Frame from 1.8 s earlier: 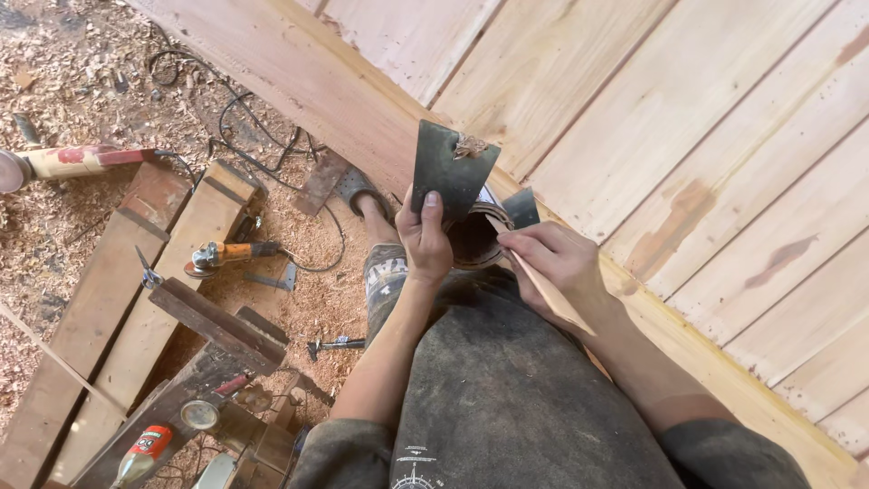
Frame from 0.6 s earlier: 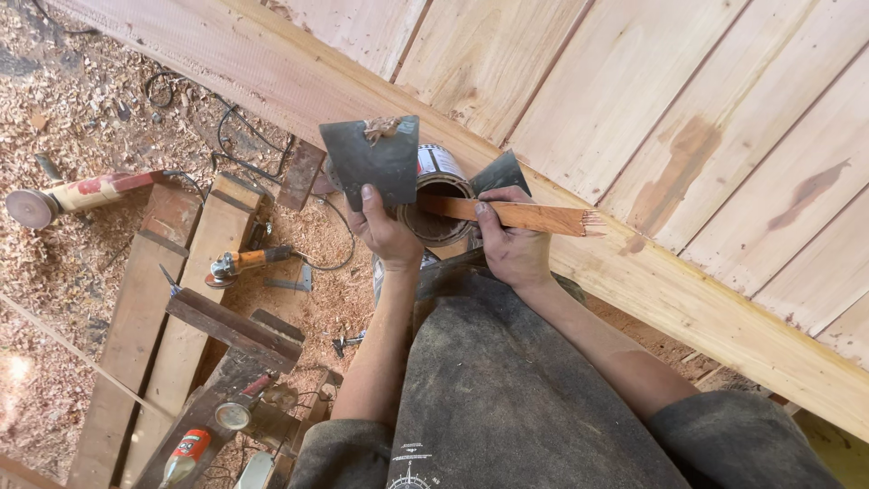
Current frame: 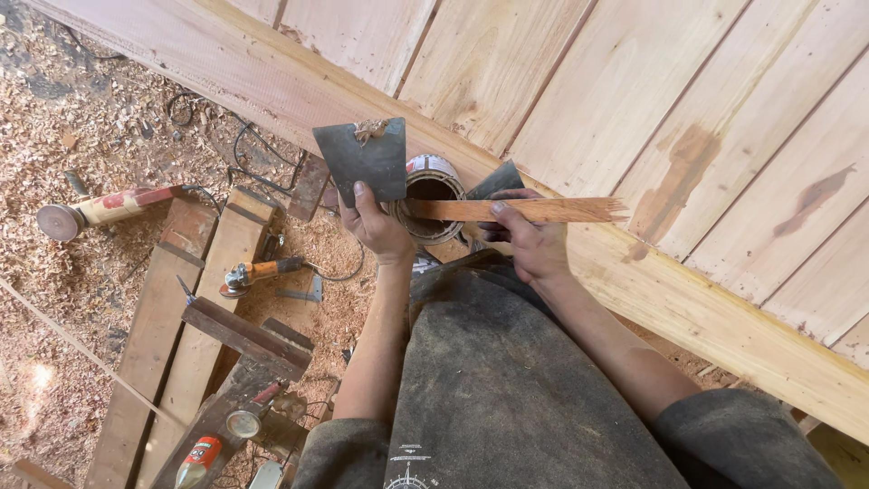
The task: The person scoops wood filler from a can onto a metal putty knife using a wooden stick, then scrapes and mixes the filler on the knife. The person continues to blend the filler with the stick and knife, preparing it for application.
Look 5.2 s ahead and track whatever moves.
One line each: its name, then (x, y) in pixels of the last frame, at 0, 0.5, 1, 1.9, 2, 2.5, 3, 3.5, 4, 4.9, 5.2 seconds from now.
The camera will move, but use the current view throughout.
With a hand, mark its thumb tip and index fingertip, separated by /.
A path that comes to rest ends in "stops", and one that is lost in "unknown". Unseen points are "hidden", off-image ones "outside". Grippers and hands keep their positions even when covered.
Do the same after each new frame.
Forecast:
metal putty knife with filler: (364, 160) (341, 171) (359, 197) (388, 209) (383, 211) (331, 187) (354, 159) (357, 156) (366, 150) (406, 166) (396, 176)
flat wooden stick: (516, 211) (600, 211) (563, 280) (567, 340) (568, 332) (624, 327) (473, 229) (477, 194) (497, 206) (521, 228) (514, 229)
can of wood filler: (430, 201) (426, 209) (426, 209) (426, 209) (426, 209) (426, 209) (426, 209) (413, 212) (412, 212) (440, 224) (438, 225)
left hand: (350, 175)/(351, 150) (313, 184)/(321, 158) (322, 201)/(345, 168) (360, 207)/(385, 198) (353, 212)/(378, 198) (312, 202)/(330, 172) (346, 179)/(350, 158) (347, 167)/(362, 154) (357, 164)/(369, 150) (400, 192)/(403, 172) (390, 199)/(396, 180)
right hand: (499, 206)/(499, 197) (625, 219)/(623, 206) (592, 325)/(585, 303) (614, 393)/(628, 398) (606, 381)/(610, 384) (602, 307)/(609, 289) (442, 208)/(439, 198) (440, 195)/(438, 184) (452, 197)/(448, 188) (485, 220)/(487, 209) (487, 223)/(491, 212)

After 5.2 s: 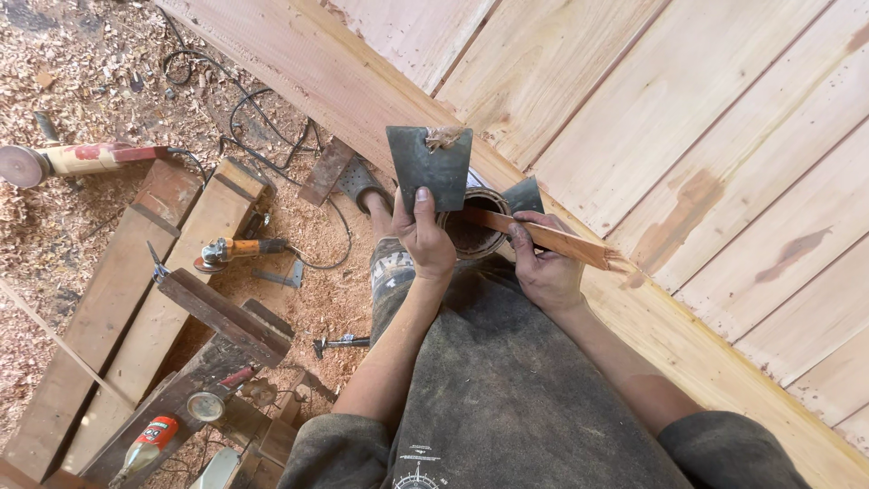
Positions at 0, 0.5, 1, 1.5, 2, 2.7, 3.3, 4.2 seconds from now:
metal putty knife with filler: (429, 166) (416, 164) (412, 135) (421, 160) (426, 187) (432, 193) (493, 204) (443, 192)
flat wooden stick: (538, 235) (535, 223) (580, 228) (654, 243) (639, 333) (617, 341) (593, 175) (518, 207)
left hand: (420, 188)/(428, 169) (405, 180)/(415, 162) (397, 141)/(406, 122) (387, 161)/(421, 127) (390, 184)/(425, 164) (409, 191)/(440, 181) (476, 234)/(505, 198) (438, 232)/(448, 217)
right hand: (512, 226)/(517, 216) (511, 216)/(511, 207) (584, 227)/(585, 218) (691, 292)/(696, 269) (658, 373)/(671, 355) (641, 391)/(659, 389) (618, 191)/(625, 171) (537, 225)/(525, 202)

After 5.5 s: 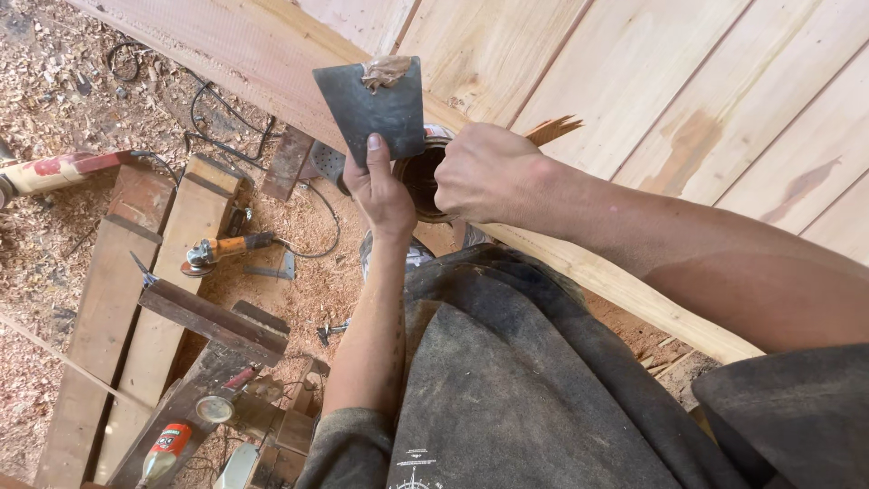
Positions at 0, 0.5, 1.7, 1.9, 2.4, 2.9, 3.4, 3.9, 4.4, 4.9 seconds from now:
metal putty knife with filler: (373, 107) (367, 141) (336, 133) (342, 152) (401, 161) (410, 157) (418, 156) (341, 126) (441, 61) (362, 86)
flat wooden stick: (540, 134) (514, 187) (557, 196) (578, 201) (546, 201) (593, 220) (587, 239) (585, 233) (533, 272) (484, 277)
can of wood filler: (426, 175) (440, 185) (446, 189) (446, 189) (446, 189) (446, 189) (446, 189) (446, 189) (416, 179) (394, 188)
left hand: (371, 135)/(388, 120) (367, 174)/(383, 158) (326, 156)/(332, 135) (314, 173)/(311, 133) (361, 173)/(386, 125) (374, 163)/(409, 134) (384, 165)/(420, 135) (317, 145)/(336, 100) (438, 84)/(458, 92) (354, 94)/(386, 87)
right hand: (475, 199)/(494, 191) (495, 208)/(487, 209) (583, 217)/(567, 184) (598, 227)/(587, 193) (572, 229)/(550, 206) (648, 270)/(619, 236) (634, 284)/(597, 246) (646, 267)/(606, 219) (460, 207)/(464, 215) (429, 213)/(430, 217)

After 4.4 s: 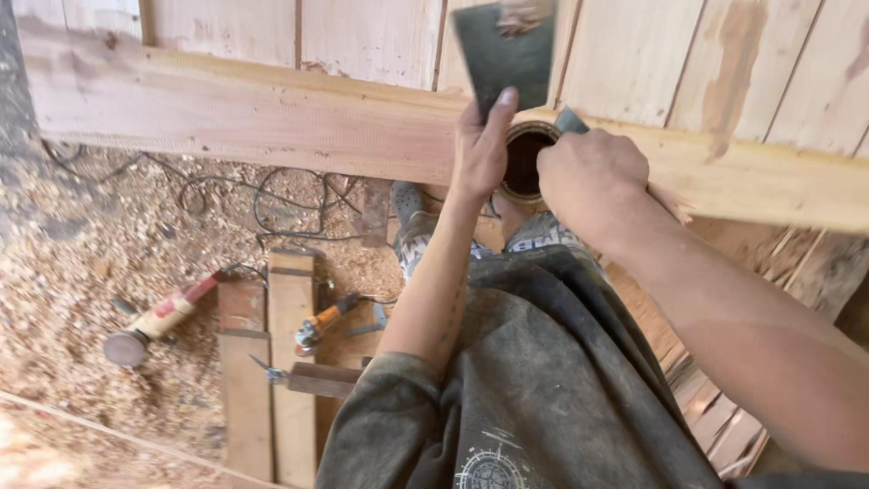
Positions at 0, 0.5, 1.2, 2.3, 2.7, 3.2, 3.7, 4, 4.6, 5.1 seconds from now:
metal putty knife with filler: (506, 54) (443, 108) (449, 104) (442, 105) (438, 106) (442, 127) (434, 130) (438, 131) (457, 133) (457, 136)
flat wooden stick: (663, 201) (608, 230) (558, 212) (518, 216) (534, 226) (555, 248) (524, 221) (523, 227) (616, 257) (569, 207)
can of wood filler: (530, 160) (510, 177) (507, 175) (508, 177) (505, 180) (512, 189) (501, 192) (503, 194) (520, 193) (515, 194)
left hand: (513, 74)/(528, 74) (442, 116)/(460, 101) (437, 118)/(449, 113) (431, 116)/(431, 117) (424, 114)/(425, 118) (430, 142)/(436, 135) (420, 147)/(423, 150) (425, 150)/(421, 150) (443, 151)/(463, 145) (447, 155)/(463, 142)
right hand: (564, 174)/(567, 182) (533, 194)/(532, 199) (531, 215)/(532, 216) (523, 231)/(519, 207) (545, 240)/(541, 212) (525, 240)/(534, 246) (554, 226)/(519, 207) (548, 239)/(521, 214) (541, 236)/(538, 243) (549, 223)/(557, 232)

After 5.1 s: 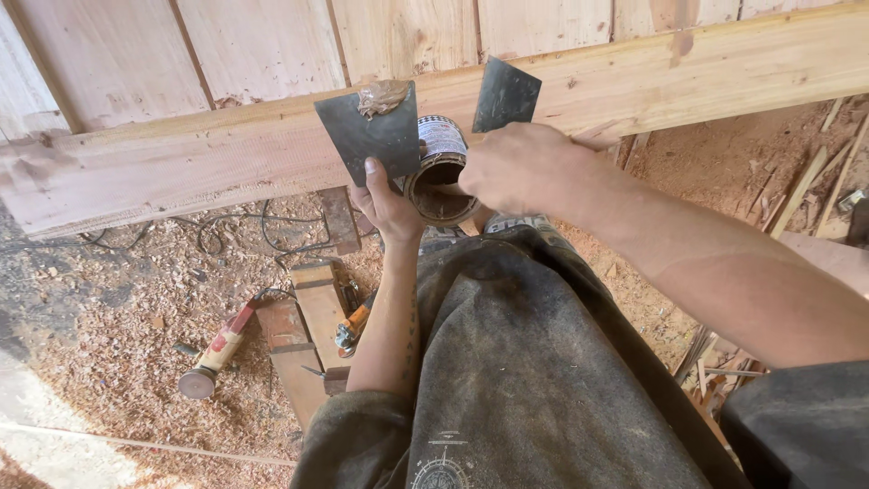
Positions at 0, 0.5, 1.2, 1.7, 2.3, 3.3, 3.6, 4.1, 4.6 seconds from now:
metal putty knife with filler: (371, 132) (381, 129) (388, 51) (358, 29) outside (476, 55) (467, 69) (457, 77) (450, 77)
flat wooden stick: (509, 167) (491, 189) (520, 157) (591, 146) outside (757, 21) (720, 76) (731, 33) (693, 61)
can of wood filler: (441, 174) (444, 174) (449, 134) (458, 109) stops
left hand: (365, 154)/(381, 135) (373, 151)/(393, 133) (373, 56)/(399, 49) (327, 53)/(336, 9) outside (439, 72)/(463, 38) (429, 86)/(448, 56) (423, 93)/(441, 69) (417, 93)/(437, 68)
right hand: (493, 191)/(505, 197) (516, 195)/(497, 183) (528, 170)/(511, 144) (619, 166)/(607, 135) outside (841, 79)/(812, 24) (781, 118)/(734, 72) (820, 89)/(788, 40) (774, 107)/(731, 57)

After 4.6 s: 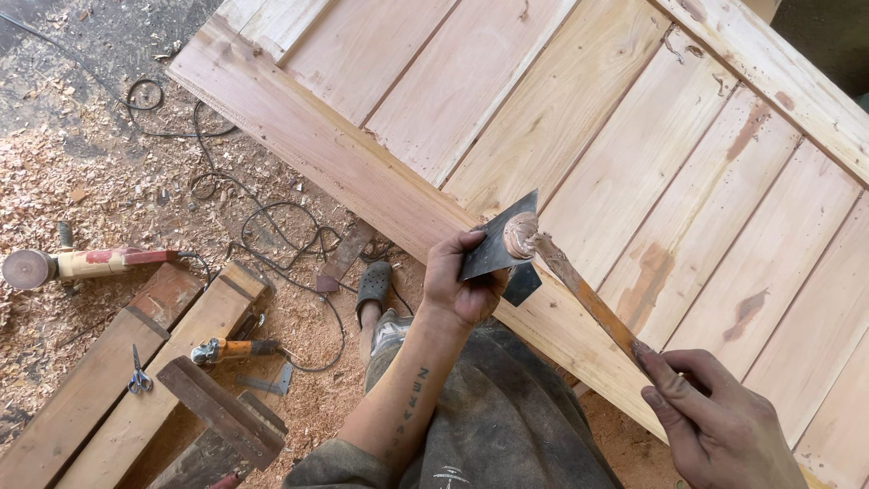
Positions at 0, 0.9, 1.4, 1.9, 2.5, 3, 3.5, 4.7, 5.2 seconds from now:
metal putty knife with filler: (498, 239) (493, 231) (506, 247) (507, 245) (439, 245) (374, 345) outside outside (300, 390)
flat wooden stick: (618, 331) (635, 330) (612, 344) (631, 333) (575, 315) (553, 237) hidden hidden hidden
left hand: (476, 230)/(496, 230) (473, 224)/(495, 223) (485, 232)/(499, 230) (486, 232)/(502, 233) (420, 240)/(445, 223) (340, 354)/(342, 318) outside outside (294, 391)/(303, 369)
right hand: (642, 390)/(635, 346) (675, 378)/(665, 341) (643, 360)/(621, 341) (668, 362)/(646, 338) (602, 339)/(594, 325) (544, 215)/(540, 199) (353, 404)/(333, 399) outside/(267, 485) (346, 393)/(344, 378)

